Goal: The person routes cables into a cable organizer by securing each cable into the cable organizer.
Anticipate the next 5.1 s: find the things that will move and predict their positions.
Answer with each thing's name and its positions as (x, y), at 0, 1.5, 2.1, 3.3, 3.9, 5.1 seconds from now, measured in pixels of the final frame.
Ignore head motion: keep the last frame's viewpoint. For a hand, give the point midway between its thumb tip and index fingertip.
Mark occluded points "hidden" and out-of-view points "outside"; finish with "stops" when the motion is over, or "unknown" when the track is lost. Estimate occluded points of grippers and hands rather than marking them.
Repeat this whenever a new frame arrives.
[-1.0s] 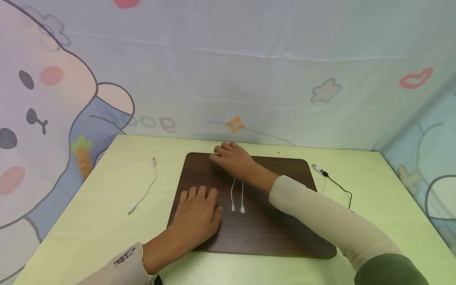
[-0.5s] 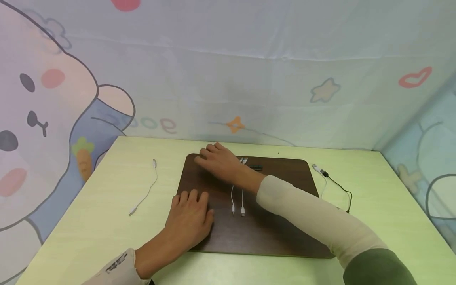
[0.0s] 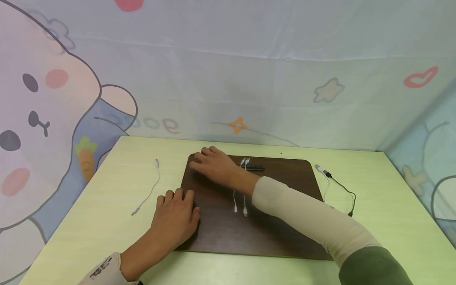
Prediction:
short white cable: (152, 189) (152, 189) (152, 190) (164, 198) (170, 198) (181, 188)
left hand: (195, 204) (145, 205) (137, 206) (147, 214) (148, 215) (167, 211)
right hand: (199, 164) (190, 168) (183, 169) (171, 169) (174, 173) (193, 165)

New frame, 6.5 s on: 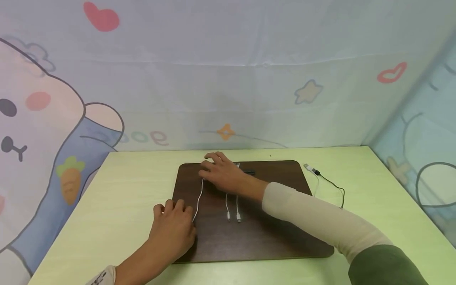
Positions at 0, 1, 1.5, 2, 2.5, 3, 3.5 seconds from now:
short white cable: (199, 196) (220, 194) (228, 189) (240, 185) stops
left hand: (190, 221) (211, 220) (221, 216) (238, 210) (241, 209) (242, 206) (243, 205)
right hand: (207, 172) (223, 172) (231, 167) (238, 165) stops

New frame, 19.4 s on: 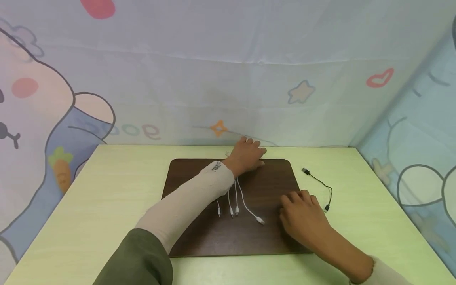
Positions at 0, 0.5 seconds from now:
left hand: (259, 158) (280, 164)
right hand: (279, 202) (292, 203)

